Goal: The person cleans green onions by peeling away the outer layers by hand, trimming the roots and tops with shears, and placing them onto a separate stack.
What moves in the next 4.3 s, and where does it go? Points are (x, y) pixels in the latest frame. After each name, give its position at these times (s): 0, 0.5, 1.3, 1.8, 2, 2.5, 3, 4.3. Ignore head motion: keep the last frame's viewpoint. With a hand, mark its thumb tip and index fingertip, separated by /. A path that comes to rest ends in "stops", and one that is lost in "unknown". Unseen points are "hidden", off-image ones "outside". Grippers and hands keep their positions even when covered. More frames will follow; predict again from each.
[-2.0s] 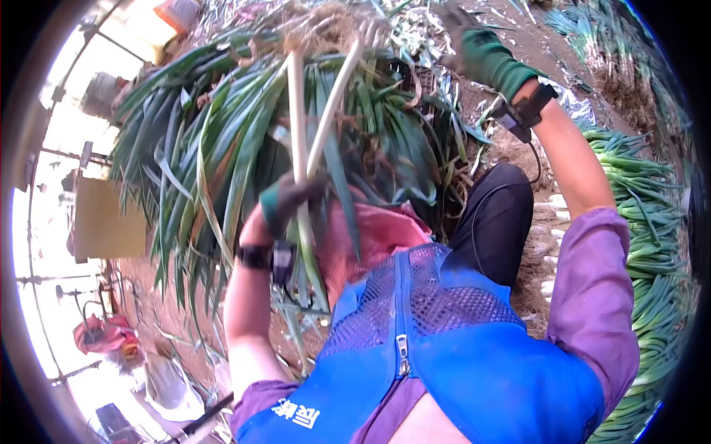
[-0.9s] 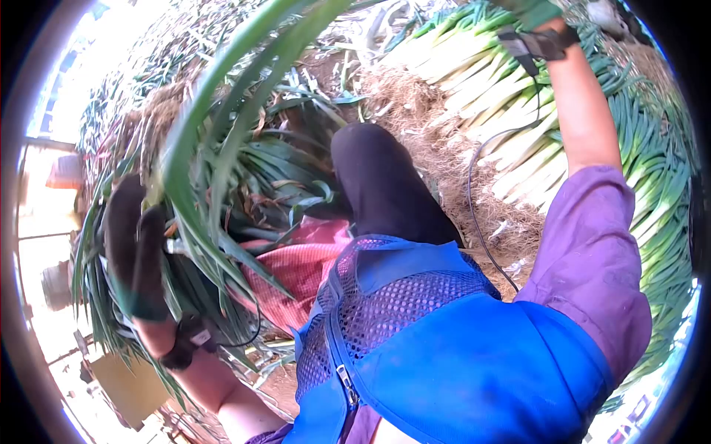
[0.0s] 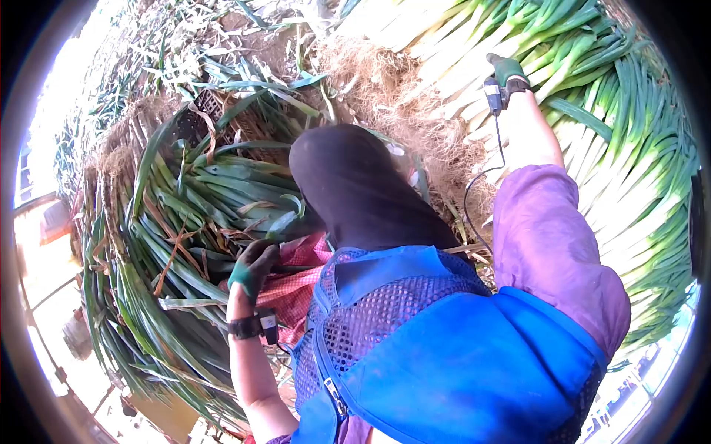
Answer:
air gun peeling tool with hose: hidden hidden hidden (271, 208) (203, 213) (236, 242) (255, 218) (257, 208)
green onion: hidden hidden hidden (129, 319) (135, 287) (152, 313) (225, 251) (224, 238)
left hand: (273, 248)/(276, 244) (324, 253)/(325, 246) (264, 269)/(272, 263) (146, 336)/(140, 320) (149, 295)/(134, 292) (160, 325)/(157, 312) (235, 268)/(233, 261) (217, 246)/(222, 243)
right hand: (487, 52)/(489, 64) (493, 51)/(502, 65) (329, 221)/(333, 217) (270, 203)/(282, 215) (269, 259)/(273, 253) (271, 259)/(259, 218) (271, 236)/(270, 217) (283, 235)/(274, 192)

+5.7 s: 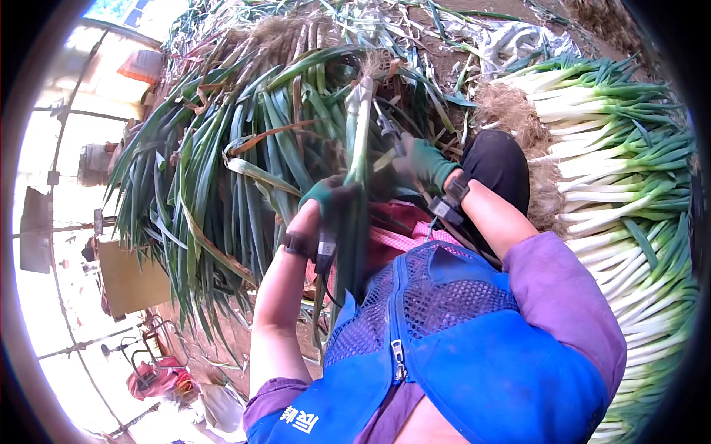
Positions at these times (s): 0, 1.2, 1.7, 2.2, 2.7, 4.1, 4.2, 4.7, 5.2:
air gun peeling tool with hose: (391, 133) (406, 154) (406, 158) (411, 146) (392, 187) (395, 200) (398, 186) (382, 141) (390, 130)
green onion: (357, 178) (371, 162) stops
green onion: hidden (218, 135) (251, 155) (279, 165) (340, 159) (342, 164) (343, 164) (345, 164) (356, 169)
torn onion leaf scrap: hidden hidden hidden (399, 179) (389, 211) (386, 232) (387, 221) hidden hidden
left hand: (357, 185)/(359, 184) (225, 136)/(202, 123) (263, 155)/(253, 152) (292, 174)/(271, 164) (342, 165)/(330, 164) (336, 153)/(331, 159) (344, 150)/(335, 162) (332, 152)/(349, 159) (348, 172)/(350, 178)
right hand: (397, 164)/(402, 152) (409, 191)/(427, 154) (408, 192)/(425, 155) (412, 181)/(424, 155) (402, 217)/(403, 191) (409, 234)/(402, 205) (409, 219)/(407, 197) (389, 173)/(395, 161) (390, 155)/(401, 146)

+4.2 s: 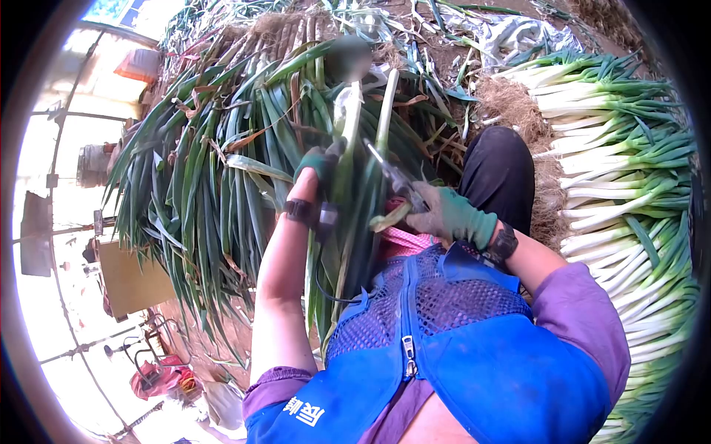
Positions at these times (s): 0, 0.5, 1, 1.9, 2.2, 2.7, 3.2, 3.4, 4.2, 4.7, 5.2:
air gun peeling tool with hose: (400, 183) (383, 137) (391, 126) (380, 144) (351, 141) (252, 144) (312, 72) (376, 78) (397, 75) (398, 73) (382, 79)
green onion: (343, 161) (345, 161) (357, 165) (364, 151) stops
torn onion leaf scrap: (389, 219) hidden hidden (412, 158) (384, 150) (414, 139) hidden hidden hidden hidden hidden
left hand: (345, 146)/(335, 159) (332, 148)/(350, 156) (348, 169)/(351, 174) (411, 171)/(417, 171) (384, 169)/(391, 167) (284, 149)/(295, 149) (310, 90)/(316, 91) (261, 83)/(252, 72) (125, 136)/(122, 146) (204, 99)/(182, 93) (216, 101)/(215, 106)
right hand: (411, 217)/(409, 194) (391, 170)/(397, 157) (391, 151)/(402, 142) (406, 137)/(410, 138) (402, 52)/(391, 46) (430, 126)/(437, 123) (332, 142)/(334, 130) (378, 119)/(378, 118) (400, 108)/(398, 110) (402, 115)/(402, 117) (391, 125)/(393, 126)

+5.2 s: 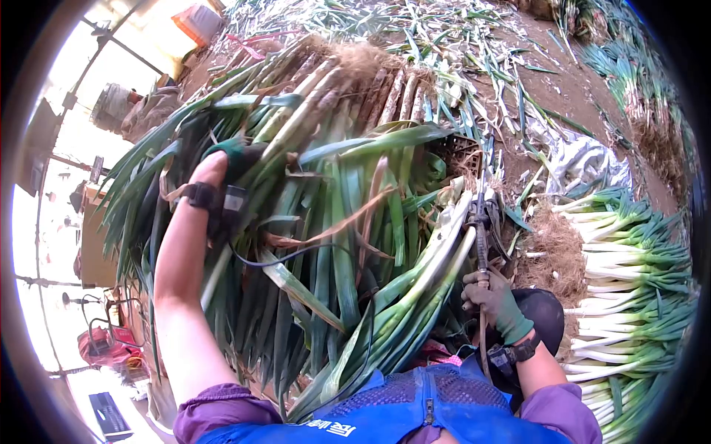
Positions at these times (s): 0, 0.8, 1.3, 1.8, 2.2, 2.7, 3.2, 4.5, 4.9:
air gun peeling tool with hose: (481, 222) (428, 295) (452, 287) (454, 283) (453, 332) (440, 365) (454, 305) (463, 265) (462, 270)
green onion: (258, 144) (244, 204) (325, 348) (405, 315) (404, 309) (406, 307) (417, 331) (422, 345) (419, 345)
green onion with withered leaves: (278, 153) (284, 208) (343, 315) (327, 286) stops
left hand: (267, 148)/(263, 147) (266, 211)/(254, 221) (370, 350)/(340, 321) (401, 324)/(375, 298) (406, 318)/(386, 297) (406, 310)/(386, 295) (413, 326)/(402, 317) (400, 341)/(401, 335) (401, 335)/(399, 329)
right hand: (471, 288)/(468, 280) (428, 356)/(443, 327) (423, 325)/(462, 283) (444, 311)/(462, 283) (452, 366)/(460, 339) (443, 394)/(448, 372) (442, 329)/(445, 316) (455, 280)/(457, 272) (453, 295)/(454, 282)

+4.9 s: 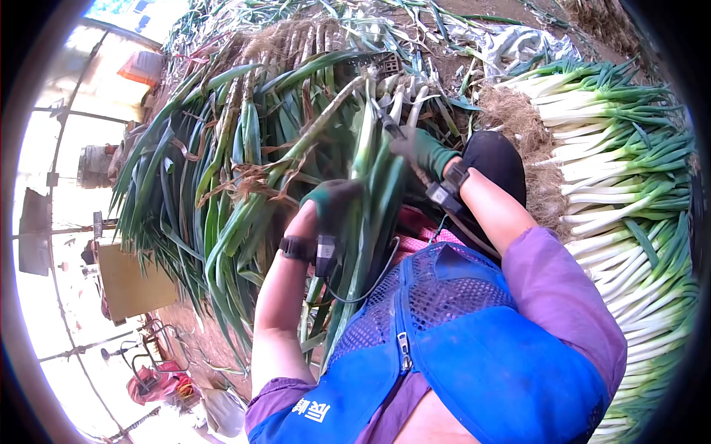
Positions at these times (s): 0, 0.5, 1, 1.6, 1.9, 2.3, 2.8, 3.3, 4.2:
air gun peeling tool with hose: (391, 125) (397, 173) (398, 174) (397, 166) (391, 174) (390, 176) (377, 174) (384, 117) (369, 151)
green onion: (358, 172) (366, 159) stops
green onion with withered leaves: (286, 163) (285, 165) (285, 134) (289, 159) (282, 165) (321, 167) (320, 155) (325, 153) (317, 171)
left hand: (355, 187)/(357, 190) (283, 187)/(273, 168) (299, 138)/(283, 137) (213, 190)/(186, 171) (265, 187)/(253, 162) (330, 178)/(313, 166) (319, 164)/(314, 158) (317, 167)/(315, 163) (296, 180)/(299, 171)
right hand: (390, 145)/(394, 142) (405, 198)/(399, 179) (404, 199)/(400, 186) (408, 195)/(406, 190) (400, 201)/(396, 192) (401, 207)/(397, 199) (384, 200)/(382, 188) (377, 128)/(385, 137) (356, 122)/(358, 122)

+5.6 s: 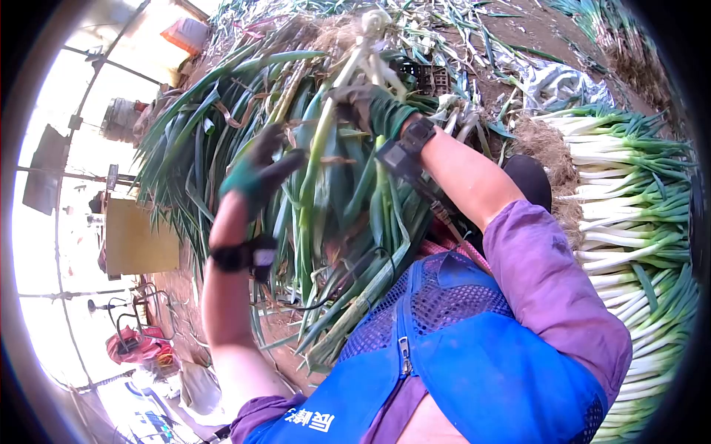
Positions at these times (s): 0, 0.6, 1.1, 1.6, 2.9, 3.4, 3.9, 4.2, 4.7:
air gun peeling tool with hose: hidden (425, 169) (427, 131) hidden hidden hidden hidden hidden hidden
green onion: (457, 162) (457, 162) (457, 162) (457, 162) (457, 162) (457, 162) (462, 169) (448, 130) (354, 178)
green onion: (439, 156) (439, 156) (439, 156) (439, 156) (439, 156) (439, 156) (448, 165) (430, 128) (345, 169)
green onion: (381, 155) (381, 155) (381, 155) (381, 155) (338, 139) (334, 145) (355, 155) (314, 153) (298, 171)
green onion with withered leaves: (320, 139) (340, 137) (339, 138) (354, 138) (342, 117) (322, 139) (338, 155) (293, 154) (283, 167)
left hand: (298, 156)/(281, 131) (361, 133)/(353, 134) (361, 131)/(355, 133) (367, 134)/(361, 133) (360, 131)/(358, 119) (344, 142)/(345, 140) (363, 153)/(361, 153) (314, 146)/(318, 152) (302, 158)/(311, 148)
right hand: (334, 107)/(331, 101) (431, 200)/(445, 164) (427, 151)/(433, 145) (413, 119)/(412, 121) (340, 100)/(330, 94) (449, 190)/(454, 192) (447, 159)/(445, 165) (430, 121)/(425, 124) (339, 162)/(336, 158)

